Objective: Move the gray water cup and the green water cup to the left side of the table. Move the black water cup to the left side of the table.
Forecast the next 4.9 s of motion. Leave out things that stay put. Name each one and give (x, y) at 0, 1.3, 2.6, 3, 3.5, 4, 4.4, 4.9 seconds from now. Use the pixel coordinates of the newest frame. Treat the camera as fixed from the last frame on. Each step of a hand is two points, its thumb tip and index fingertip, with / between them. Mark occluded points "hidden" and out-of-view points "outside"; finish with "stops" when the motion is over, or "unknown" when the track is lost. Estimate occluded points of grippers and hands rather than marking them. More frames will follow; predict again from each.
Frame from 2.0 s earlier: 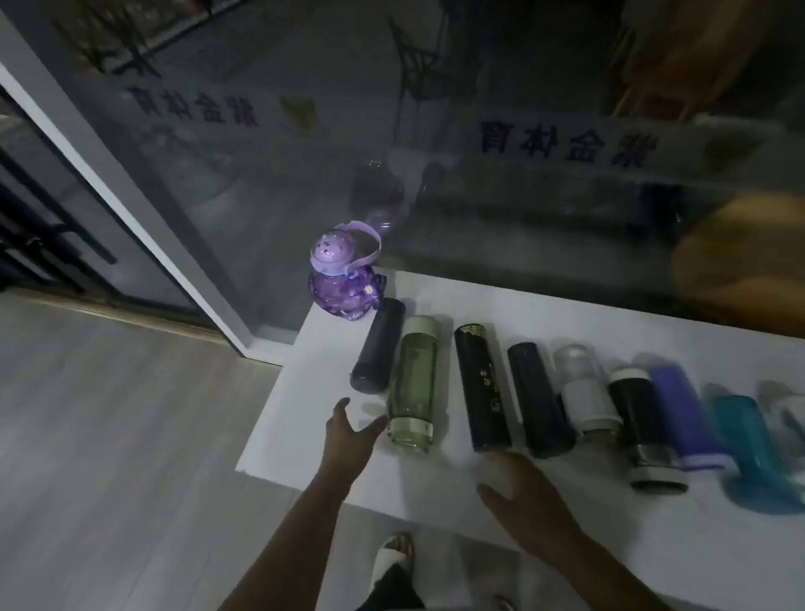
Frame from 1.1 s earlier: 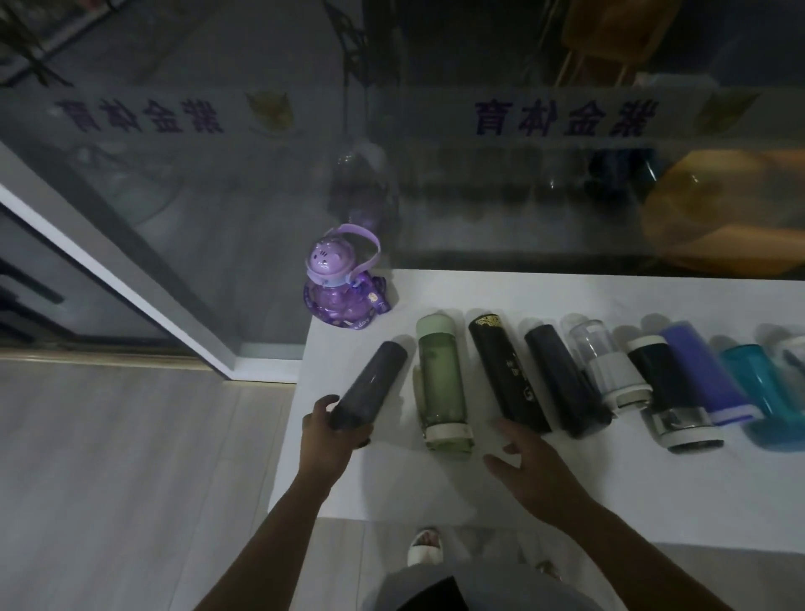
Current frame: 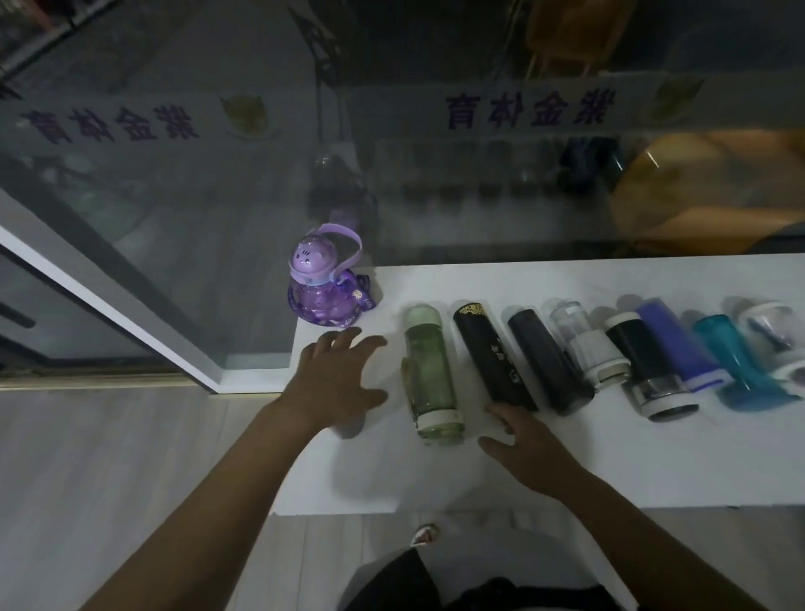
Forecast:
green translucent bottle: (431, 373) (434, 357) (386, 340) (376, 331) stops
black thermos with gold print: (493, 358) (493, 358) (493, 358) (493, 358) (490, 357) (487, 344) (468, 355) (471, 352)
left hand: (385, 390)/(384, 334) (458, 404)/(424, 375) (400, 331)/(402, 279) (465, 440)/(439, 382) (438, 480)/(410, 432) (443, 483)/(415, 429) (442, 489)/(419, 433) (499, 499)/(487, 446)
right hand: (481, 436)/(486, 403) (562, 409)/(544, 386) (524, 430)/(524, 403) (501, 420)/(514, 391) (494, 412)/(517, 378) (484, 347)/(486, 301) (470, 358)/(462, 312) (545, 360)/(548, 317)

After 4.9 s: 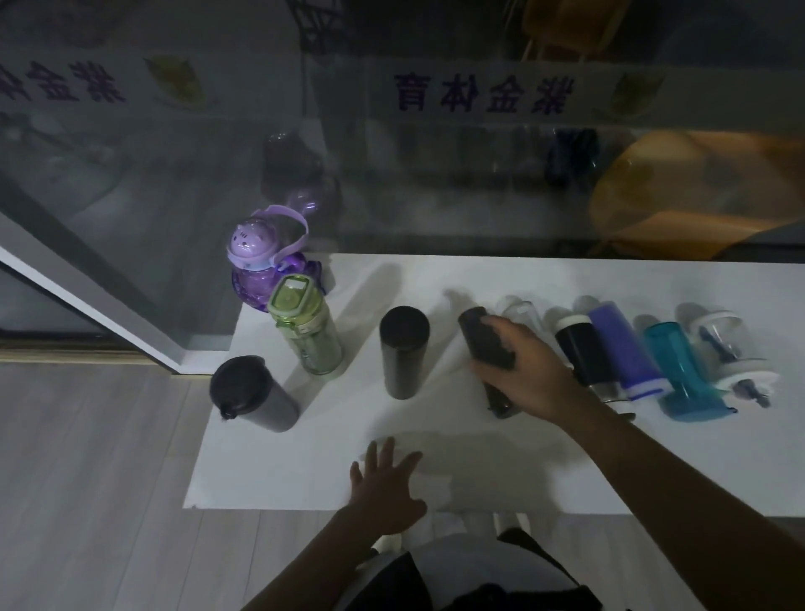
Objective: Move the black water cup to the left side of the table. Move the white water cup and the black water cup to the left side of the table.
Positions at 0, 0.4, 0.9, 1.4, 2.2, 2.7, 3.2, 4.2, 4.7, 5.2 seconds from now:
dark cup with wrist strap: (487, 358) (487, 358) (504, 352) (475, 413) (430, 433) (410, 426) stops
clear and white cup: (527, 319) (527, 319) (527, 319) (527, 319) (527, 319) (527, 319) (524, 343) (516, 359) (494, 364) (485, 364)
left hand: (422, 501)/(419, 446) (530, 427)/(487, 373) (559, 389)/(504, 353) (526, 459)/(479, 425) (453, 461)/(447, 401) (540, 422)/(530, 350) (576, 375)/(504, 360) (556, 356)/(522, 327) (529, 385)/(509, 328) (629, 344)/(581, 286)
right hand: (468, 365)/(479, 318) (590, 420)/(590, 391) (644, 419)/(634, 383) (609, 417)/(598, 385) (581, 431)/(575, 402) (600, 457)/(602, 425) (661, 465)/(664, 428) (663, 389)/(650, 368) (674, 408)/(662, 383) (677, 438)/(672, 401)

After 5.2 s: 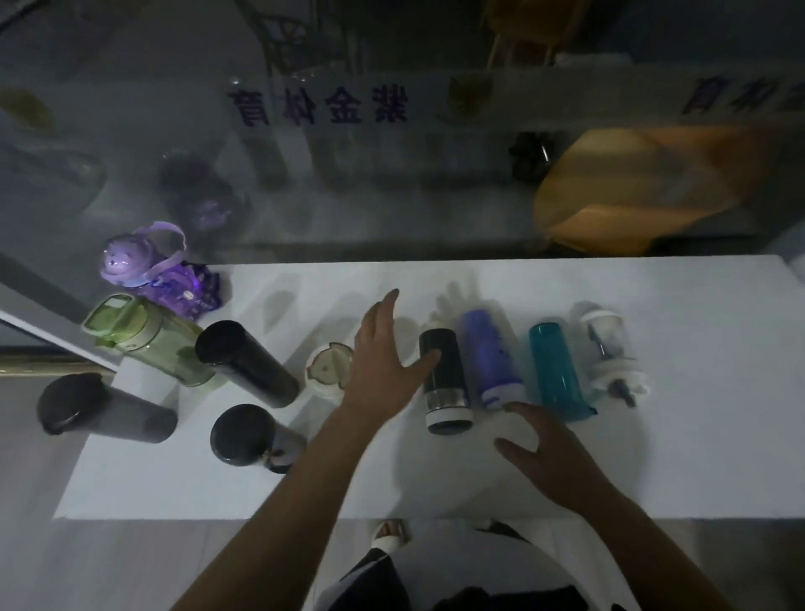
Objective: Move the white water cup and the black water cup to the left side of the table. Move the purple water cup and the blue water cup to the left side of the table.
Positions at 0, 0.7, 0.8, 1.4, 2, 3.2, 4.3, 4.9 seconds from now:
black cup with silver and white bands: (444, 380) (438, 371) (437, 379) (416, 417) (418, 433) (405, 432) stops
left hand: (438, 350)/(397, 293) (467, 413)/(432, 395) (462, 421)/(426, 399) (414, 442)/(392, 400) (420, 456)/(414, 393) (535, 383)/(478, 375) (499, 392)/(502, 334) (633, 432)/(583, 365)
right hand: (497, 442)/(502, 405) (534, 520)/(544, 479) (537, 510)/(545, 472) (525, 434)/(520, 400) (565, 441)/(553, 405) (688, 449)/(679, 410) (659, 481)/(656, 442) (694, 490)/(698, 450)

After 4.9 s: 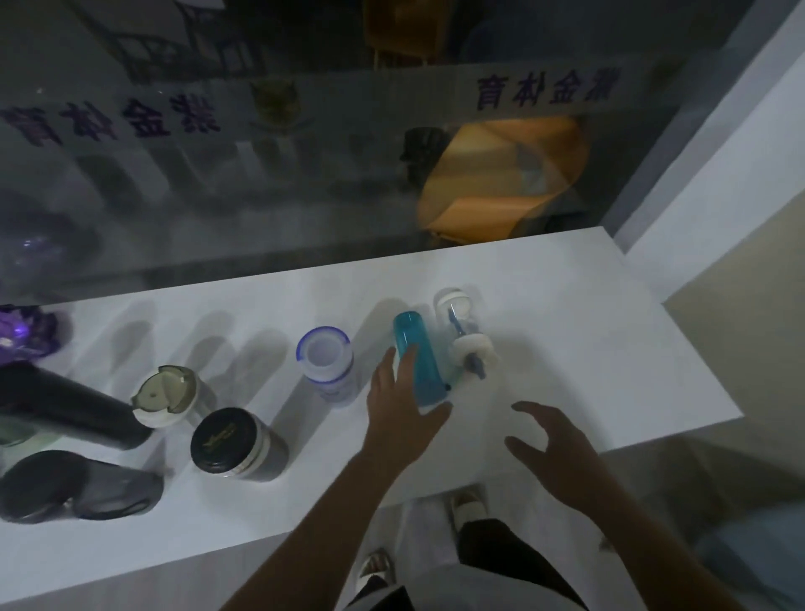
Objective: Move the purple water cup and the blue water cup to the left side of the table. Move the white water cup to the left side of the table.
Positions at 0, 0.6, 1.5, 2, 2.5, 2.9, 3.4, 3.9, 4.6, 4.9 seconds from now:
teal blue bottle: (420, 357) (414, 353) (406, 391) (403, 401) (391, 405) stops
clear straw cup with white lid: (464, 331) (464, 331) (464, 331) (464, 331) (462, 348) (450, 362) (481, 354) (489, 360) (488, 350) (488, 350)
left hand: (454, 400)/(411, 347) (443, 374)/(401, 382) (424, 400)/(400, 356) (420, 409)/(404, 362) (376, 423)/(347, 406) (401, 498)/(349, 472) (393, 480)/(349, 446) (387, 498)/(351, 451) outside outside
right hand: (508, 441)/(513, 405) (520, 379)/(510, 353) (511, 378)/(496, 357) (510, 388)/(495, 365) (491, 369)/(445, 344) (467, 369)/(426, 352) (479, 379)/(490, 334) (482, 400)/(519, 349) outside/(432, 553) outside

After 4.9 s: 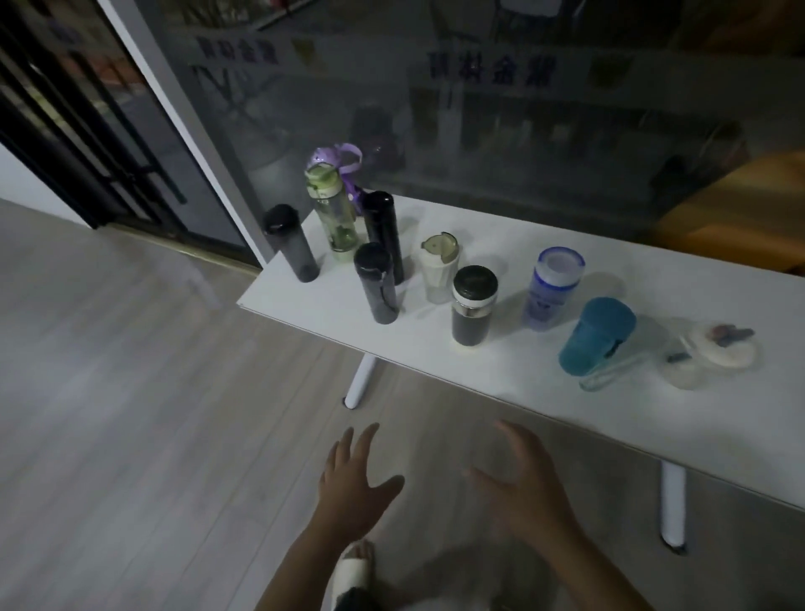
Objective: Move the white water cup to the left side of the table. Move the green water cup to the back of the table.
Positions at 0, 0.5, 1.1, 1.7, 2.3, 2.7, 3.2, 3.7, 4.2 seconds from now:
gray cup with black lid: (291, 242) (291, 242) (291, 242) (290, 225) (295, 220) (288, 220) (281, 222) (285, 224) (383, 162)
green translucent bottle: (332, 208) (332, 208) (332, 208) (338, 192) (363, 169) (364, 169) (369, 163) stops
left hand: (402, 471)/(374, 418) (242, 390)/(225, 346) (263, 240)/(255, 198) (277, 226)/(292, 198) (283, 224)/(299, 199) (278, 229)/(295, 202) (264, 240)/(287, 208) (272, 268)/(290, 241) (293, 276)/(311, 251)
right hand: (466, 472)/(496, 422) (292, 371)/(316, 331) (296, 187)/(309, 146) (324, 175)/(332, 153) (351, 160)/(354, 135) (350, 155)/(357, 128) (264, 196)/(289, 178) (269, 219)/(290, 195) (364, 148)/(383, 126)

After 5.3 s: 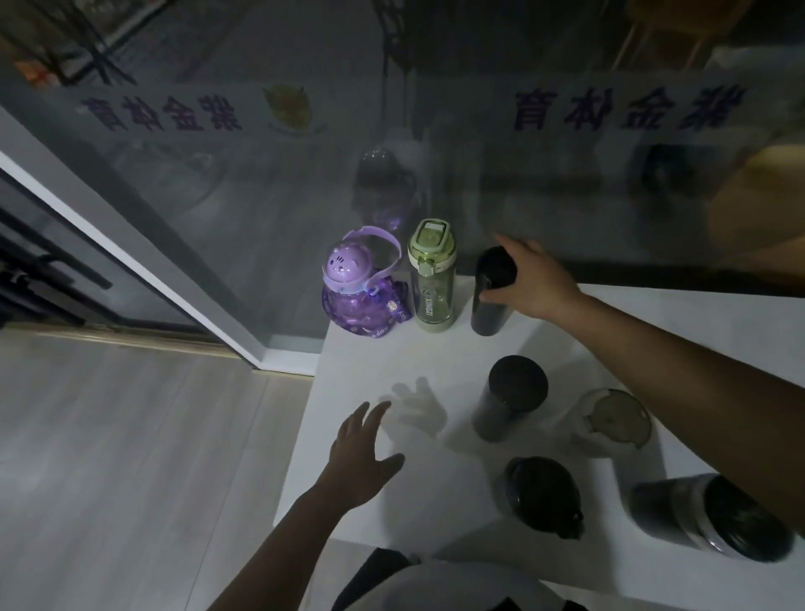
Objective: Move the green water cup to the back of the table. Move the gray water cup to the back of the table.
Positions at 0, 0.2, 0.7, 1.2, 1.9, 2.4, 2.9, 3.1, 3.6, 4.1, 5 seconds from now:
black thermos with gold print: (509, 397) (509, 397) (511, 397) (513, 392) (579, 302) (580, 295) (585, 291) stops
clear and white cup: (604, 423) (604, 423) (604, 423) (602, 422) (641, 428) (644, 428) (646, 427) (664, 422) (672, 314) (641, 312) (677, 317)
left hand: (403, 454)/(387, 399) (421, 438)/(409, 375) (516, 428)/(542, 339) (521, 402)/(548, 367) (600, 300)/(605, 271) (602, 290)/(605, 259) (625, 298)/(633, 211) (591, 337)/(563, 260) (547, 435)/(535, 400) (557, 456)/(546, 422) (553, 541)/(567, 454)
right hand: (481, 295)/(498, 235) (511, 295)/(537, 250) (574, 464)/(589, 417) (615, 455)/(594, 402) (649, 460)/(638, 401) (646, 451)/(639, 397) (643, 451)/(638, 399) (657, 439)/(658, 402) (661, 321)/(671, 279) (633, 314)/(642, 272) (683, 373)/(699, 330)

